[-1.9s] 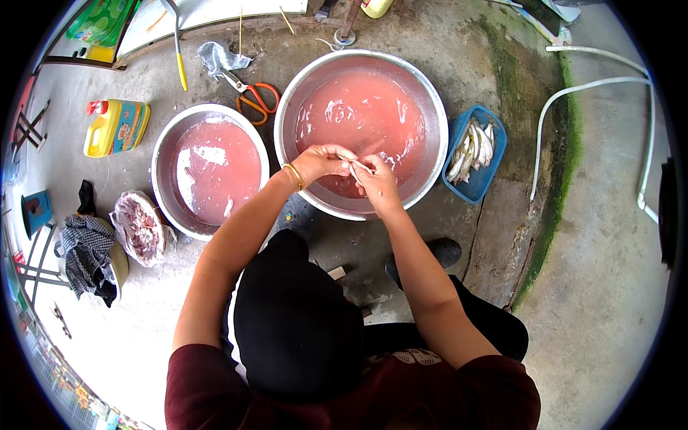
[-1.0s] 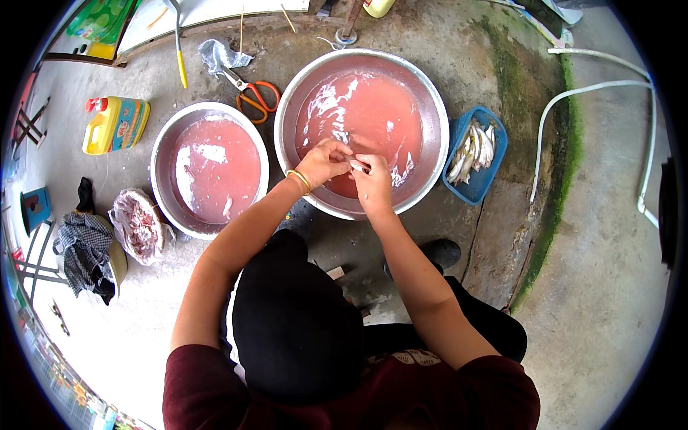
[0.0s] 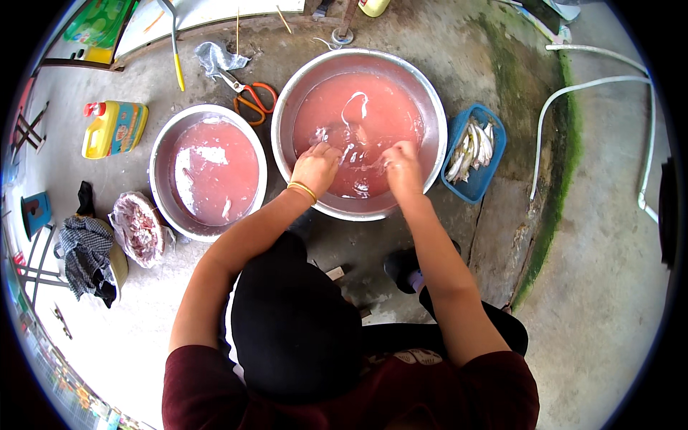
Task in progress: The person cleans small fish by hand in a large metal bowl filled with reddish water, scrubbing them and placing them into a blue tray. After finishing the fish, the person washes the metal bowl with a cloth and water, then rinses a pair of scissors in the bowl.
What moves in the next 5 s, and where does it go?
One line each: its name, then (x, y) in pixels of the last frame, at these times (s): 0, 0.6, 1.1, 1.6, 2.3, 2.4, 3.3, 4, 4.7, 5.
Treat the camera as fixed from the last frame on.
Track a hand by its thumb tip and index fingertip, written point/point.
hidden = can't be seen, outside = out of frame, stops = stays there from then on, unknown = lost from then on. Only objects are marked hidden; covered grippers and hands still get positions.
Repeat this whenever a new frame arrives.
small silver fish: hidden hidden (365, 144) (359, 164) (353, 156) (354, 156) (371, 164) hidden hidden hidden
left hand: (333, 160)/(338, 156) (324, 158)/(332, 152) (328, 156)/(336, 144) (357, 174)/(366, 155) (344, 139)/(353, 147) (345, 139)/(353, 148) (328, 157)/(331, 153) (320, 155)/(325, 152) (313, 148)/(323, 141) (311, 148)/(321, 138)
right hand: (393, 159)/(392, 155) (367, 138)/(380, 129) (370, 153)/(367, 153) (367, 168)/(367, 165) (362, 161)/(361, 155) (362, 161)/(362, 155) (378, 164)/(378, 161) (344, 120)/(349, 112) (349, 146)/(356, 130) (321, 156)/(319, 142)

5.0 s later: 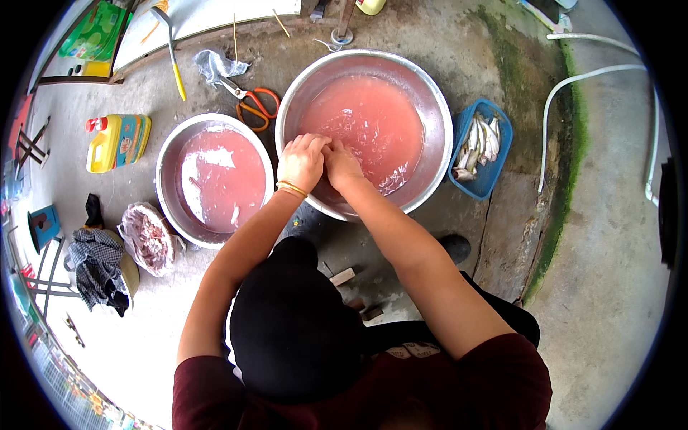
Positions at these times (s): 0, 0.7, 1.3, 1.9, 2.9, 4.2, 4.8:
large metal bowl: (364, 134) (364, 134) (364, 134) (364, 134) (458, 178) (386, 134) (385, 130)
blue plastic tray of fish: (479, 148) (479, 148) (486, 120) (489, 76) stops
gray dishcloth: (217, 66) (217, 66) (217, 66) (217, 66) (217, 66) (212, 65) (232, 16)
left hand: (317, 151)/(327, 141) (317, 150)/(327, 141) (317, 153)/(326, 144) (306, 143)/(317, 122) (355, 134)/(361, 123) (253, 79)/(240, 75) (197, 8)/(210, 7)
right hand: (327, 158)/(325, 144) (453, 143)/(453, 127) (477, 147)/(466, 141) (411, 133)/(415, 115) (448, 239)/(436, 224) (413, 201)/(412, 202) (432, 189)/(432, 190)

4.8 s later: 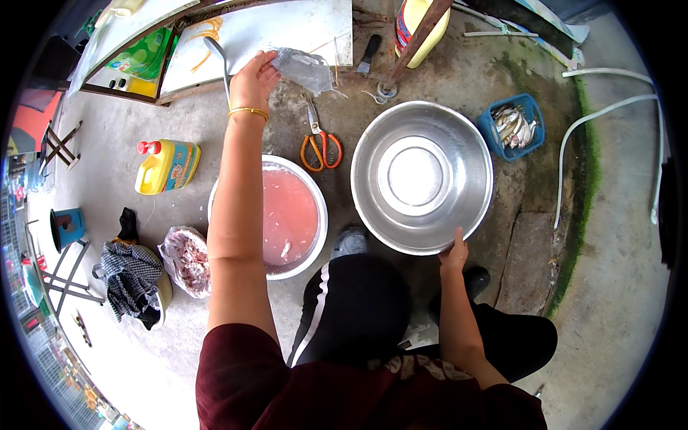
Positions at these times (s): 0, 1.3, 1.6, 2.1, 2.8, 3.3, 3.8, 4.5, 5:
large metal bowl: (421, 177) (422, 180) (423, 181) (424, 177) (424, 177) (424, 177) (424, 177) (435, 207) (453, 206)
gray dishcloth: (303, 70) (397, 228) (403, 226) (372, 202) (298, 126) (298, 126) (359, 166) (403, 172) (395, 195)
yellow detergent jug with red pump: (167, 166) (178, 167) (193, 144) (270, 118) (257, 118) stops
left hand: (265, 53)/(276, 53) (170, 165)/(157, 170) (174, 144)/(160, 144) (250, 116)/(246, 103) (297, 81)/(291, 79) (295, 81)/(286, 82) (290, 84)/(285, 66) (379, 205)/(380, 202) (402, 198)/(398, 200)
right hand: (461, 232)/(460, 233) (419, 204)/(411, 209) (423, 203)/(415, 201) (390, 190)/(383, 176) (313, 130)/(303, 104) (313, 130)/(303, 105) (380, 173)/(374, 146) (405, 177)/(400, 174) (396, 199)/(395, 190)

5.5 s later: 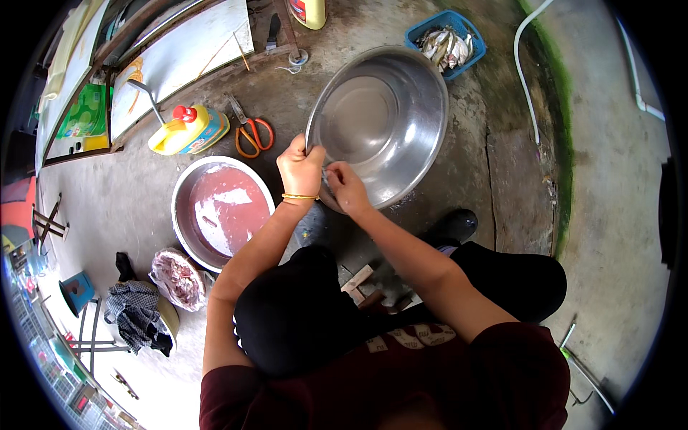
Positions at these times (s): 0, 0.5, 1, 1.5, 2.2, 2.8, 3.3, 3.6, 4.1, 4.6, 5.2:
large metal bowl: (377, 129) (364, 124) (365, 109) (365, 122) (370, 135) (381, 121) (386, 126) (374, 153) (378, 153) (395, 168) (393, 154)
gray dishcloth: (328, 177) (349, 186) (354, 180) (337, 192) (391, 191) (371, 189) (356, 189) (386, 195) (348, 211) (389, 80) (358, 193)
left hand: (317, 147)/(313, 154) (302, 138)/(303, 142) (315, 142)/(309, 145) (315, 158)/(306, 157) (308, 137)/(299, 145) (335, 160)/(325, 163) (330, 157)/(322, 155) (318, 147)/(319, 145) (316, 151)/(321, 146) (336, 157)/(342, 151) (325, 144)/(326, 143)
right hand: (335, 174)/(336, 172) (357, 184)/(353, 175) (359, 188)/(351, 169) (357, 202)/(343, 179) (391, 196)/(379, 184) (373, 197)/(367, 178) (358, 201)/(354, 180) (393, 200)/(384, 183) (353, 210)/(345, 199) (394, 93)/(389, 87) (357, 205)/(353, 193)

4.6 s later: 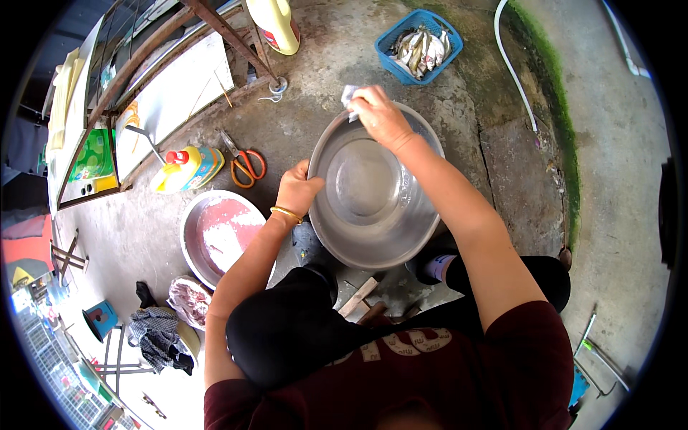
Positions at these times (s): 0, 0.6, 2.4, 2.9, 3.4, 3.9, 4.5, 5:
large metal bowl: (376, 185) (376, 169) (557, 192) (540, 197) (523, 187) (481, 162) (436, 139) (431, 149)
gray dishcloth: (351, 100) (342, 212) (465, 176) stops
green plastic bucket: hidden hidden (512, 419) (489, 377) (501, 366) (526, 324) (522, 274) (522, 274)
metal water ladle with wooden handle: hidden hidden (494, 384) (494, 384) (494, 384) (494, 384) (494, 384) (518, 262)
left hand: (319, 181)/(324, 174) (310, 168)/(311, 167) (514, 179)/(510, 169) (502, 188)/(498, 180) (480, 183)/(477, 178) (425, 172)/(422, 163) (374, 163)/(373, 153) (379, 166)/(376, 161)
right hand: (366, 108)/(360, 104) (350, 223)/(346, 211) (575, 320)/(582, 315) (526, 342)/(528, 351) (526, 329)/(517, 333) (527, 285)/(524, 290) (542, 246)/(539, 245) (519, 287)/(519, 286)

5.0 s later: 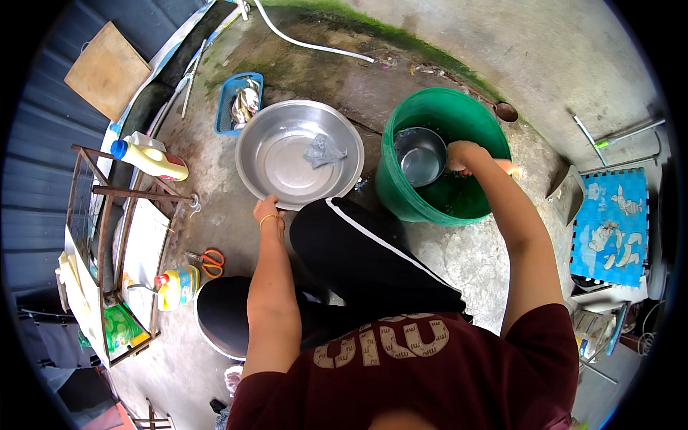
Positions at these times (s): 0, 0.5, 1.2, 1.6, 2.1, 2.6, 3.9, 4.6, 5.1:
large metal bowl: (300, 155) (304, 154) (300, 158) (301, 159) (301, 159) (305, 158) (304, 159) (296, 167) (288, 185)
green plastic bucket: (443, 157) (443, 157) (443, 157) (443, 157) (443, 157) (443, 157) (443, 153) (413, 118) (366, 119)
metal water ladle with wooden handle: (419, 157) (417, 161) (426, 92) (305, 113) (309, 97) (363, 73) (355, 107) stops
left hand: (276, 196)/(273, 195) (280, 194)/(279, 197) (277, 196)/(277, 193) (281, 159)/(288, 157) (290, 165)/(294, 161) (270, 194)/(262, 199) (293, 207)/(293, 210) (284, 216)/(284, 221) (276, 234)/(274, 238)
right hand: (454, 172)/(456, 172) (438, 170)/(438, 174) (474, 130)/(472, 137) (363, 123)/(376, 132) (356, 123)/(363, 112) (426, 124)/(425, 104) (496, 144)/(495, 145) (418, 60)/(413, 53) (250, 88)/(240, 87)

